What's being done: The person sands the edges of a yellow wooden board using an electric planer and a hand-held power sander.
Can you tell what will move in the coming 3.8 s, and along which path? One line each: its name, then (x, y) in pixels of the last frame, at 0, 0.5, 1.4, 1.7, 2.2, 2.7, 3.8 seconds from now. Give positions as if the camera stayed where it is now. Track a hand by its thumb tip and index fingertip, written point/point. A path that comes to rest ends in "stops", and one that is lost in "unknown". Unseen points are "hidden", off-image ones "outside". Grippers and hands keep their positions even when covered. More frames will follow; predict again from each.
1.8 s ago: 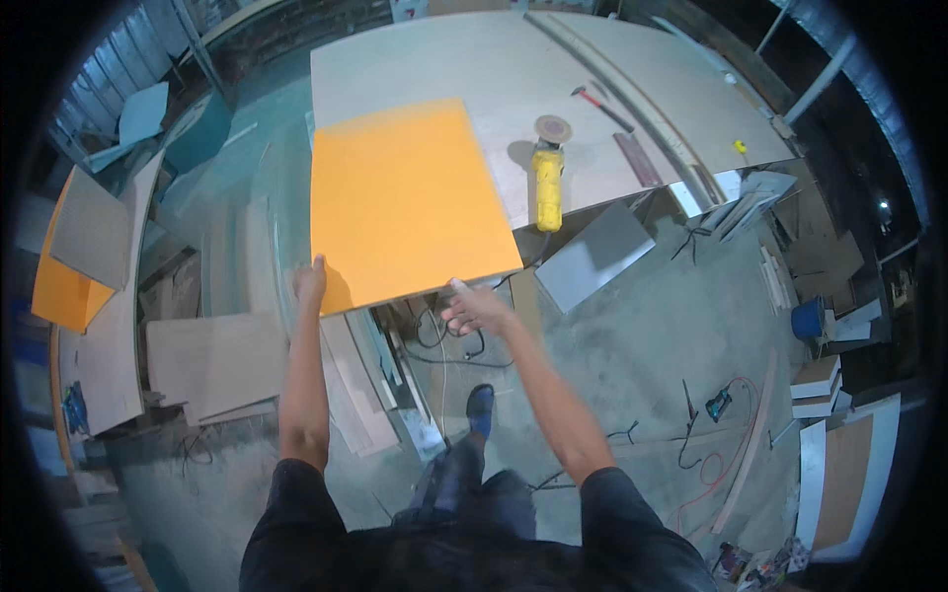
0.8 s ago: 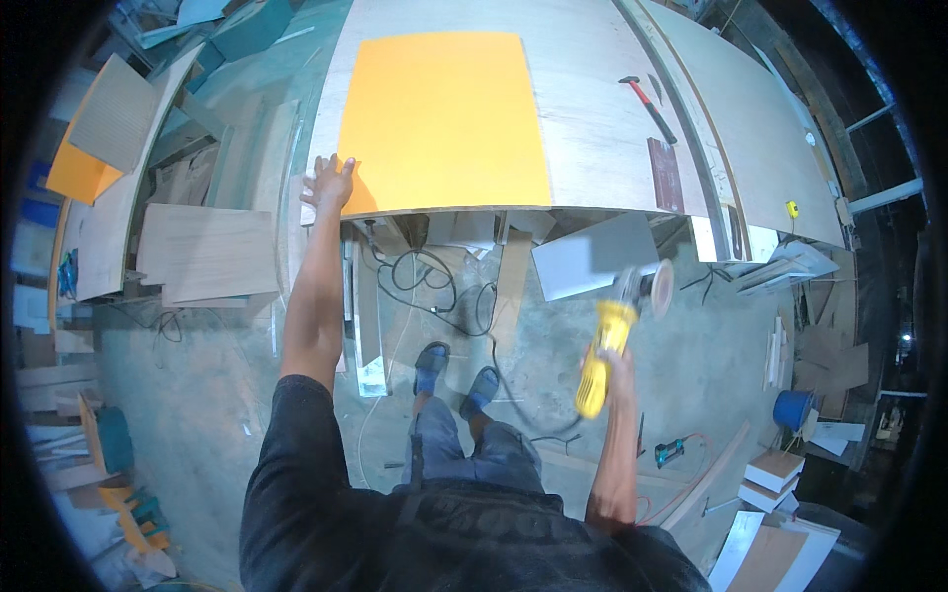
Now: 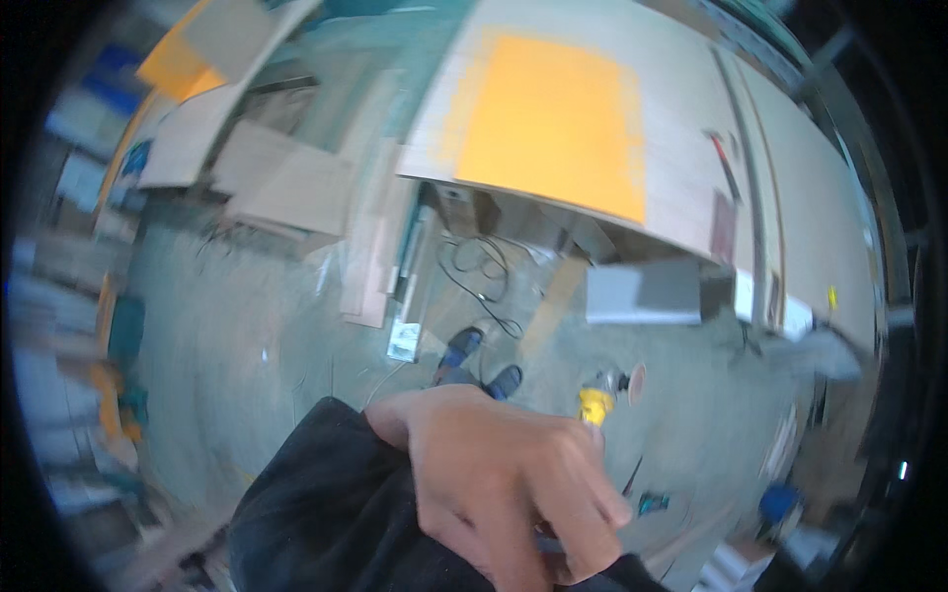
yellow hand-held power sander: (600, 397) (599, 383) (596, 354) (591, 296) (601, 320) (628, 356) (576, 380)
right hand: (590, 417)/(579, 417) (602, 368)/(590, 368) (601, 356)/(599, 349) (585, 318)/(589, 307) (614, 346)/(595, 325) (638, 383)/(618, 358) (587, 392)/(573, 375)

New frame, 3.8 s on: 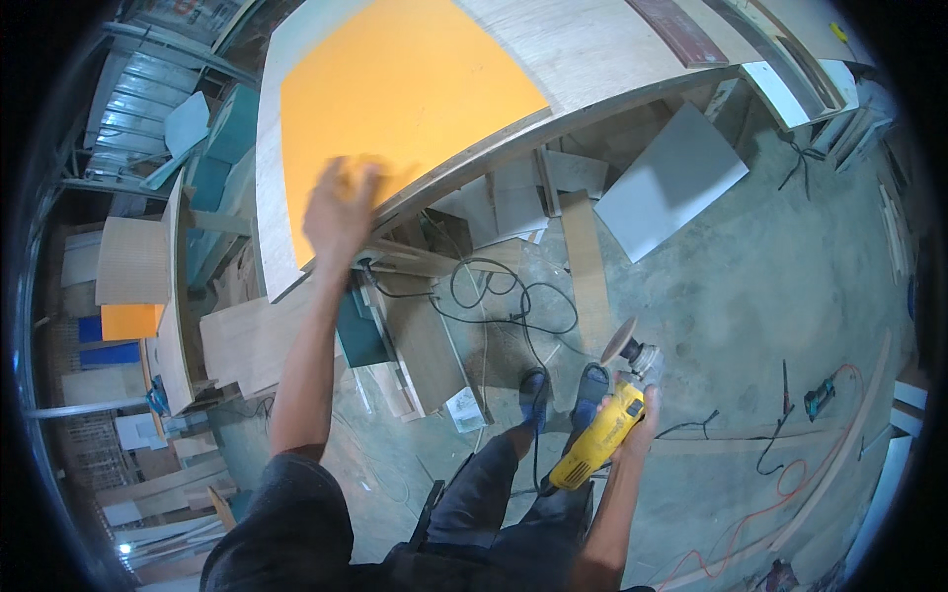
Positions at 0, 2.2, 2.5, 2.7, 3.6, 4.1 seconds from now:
yellow wooden board: (397, 107) (427, 95) (436, 83) (432, 72) (429, 81) (422, 83)
yellow hand-held power sander: (610, 417) (519, 260) (497, 266) (492, 252) (508, 234) (554, 211)
left hand: (376, 169)/(336, 162) (454, 132)/(443, 75) (450, 132)/(443, 77) (444, 132)/(440, 78) (436, 133)/(435, 79) (433, 138)/(435, 86)
right hand: (658, 388)/(628, 374) (509, 275)/(524, 241) (486, 279)/(489, 249) (482, 267)/(482, 236) (500, 253)/(503, 223) (539, 231)/(553, 196)

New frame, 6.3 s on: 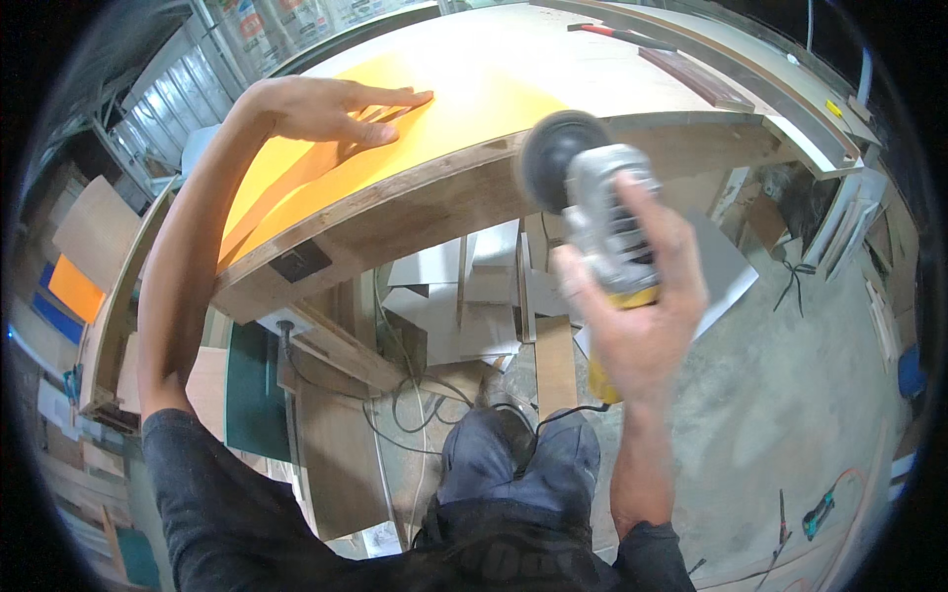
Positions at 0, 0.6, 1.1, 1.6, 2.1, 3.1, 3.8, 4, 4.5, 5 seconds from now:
yellow wooden board: (418, 121) (401, 125) (402, 123) (404, 127) (368, 133) (348, 145) (334, 151) (329, 146) (326, 139) (323, 134)
yellow hand-held power sander: (607, 229) (463, 262) (558, 253) (540, 249) (358, 296) (457, 314) (377, 331) (236, 354) (287, 354) (248, 366)
left hand: (397, 142)/(420, 98) (381, 149)/(391, 103) (383, 151)/(390, 98) (383, 145)/(392, 102) (321, 168)/(334, 118) (298, 180)/(321, 132) (292, 187)/(309, 141) (284, 188)/(301, 145) (282, 178)/(305, 142) (280, 167)/(305, 139)
right hand: (571, 262)/(622, 184) (443, 311)/(461, 227) (523, 287)/(574, 195) (510, 281)/(550, 197) (365, 344)/(338, 269) (434, 321)/(468, 228) (360, 327)/(378, 242) (257, 380)/(208, 331) (292, 367)/(267, 303) (259, 374)/(218, 320)

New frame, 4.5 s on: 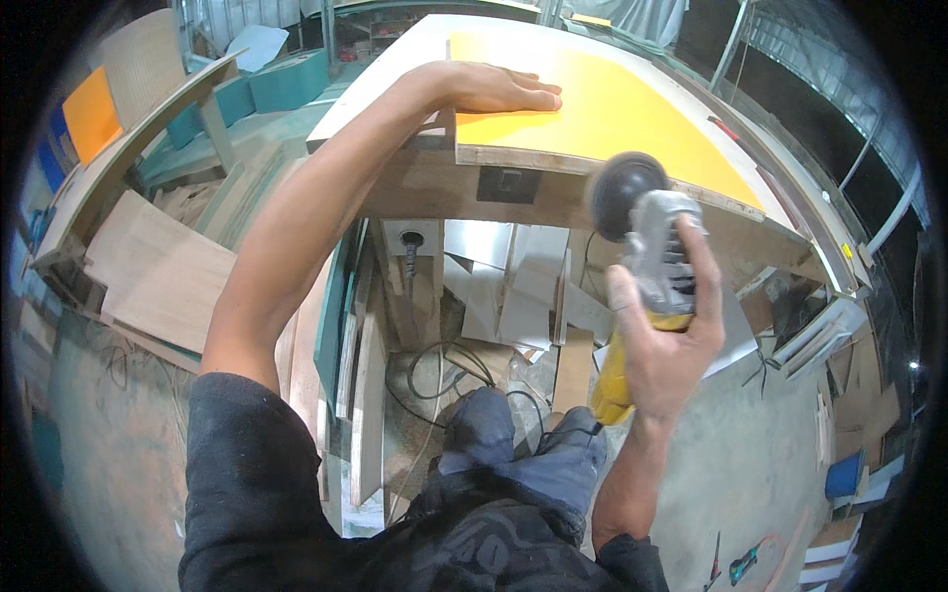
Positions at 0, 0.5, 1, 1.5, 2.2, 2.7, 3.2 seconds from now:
yellow hand-held power sander: (652, 269) (614, 263) (557, 237) (487, 242) (503, 238) (618, 248) (715, 276)
left hand: (557, 107)/(550, 88) (546, 96)/(553, 86) (545, 94)/(553, 85) (537, 100)/(544, 86) (532, 109)/(543, 85) (537, 96)/(541, 80) unknown
right hand: (619, 282)/(679, 224) (573, 276)/(628, 205) (525, 275)/(571, 194) (449, 291)/(474, 211) (469, 288)/(501, 200) (578, 281)/(634, 211) (695, 273)/(740, 232)

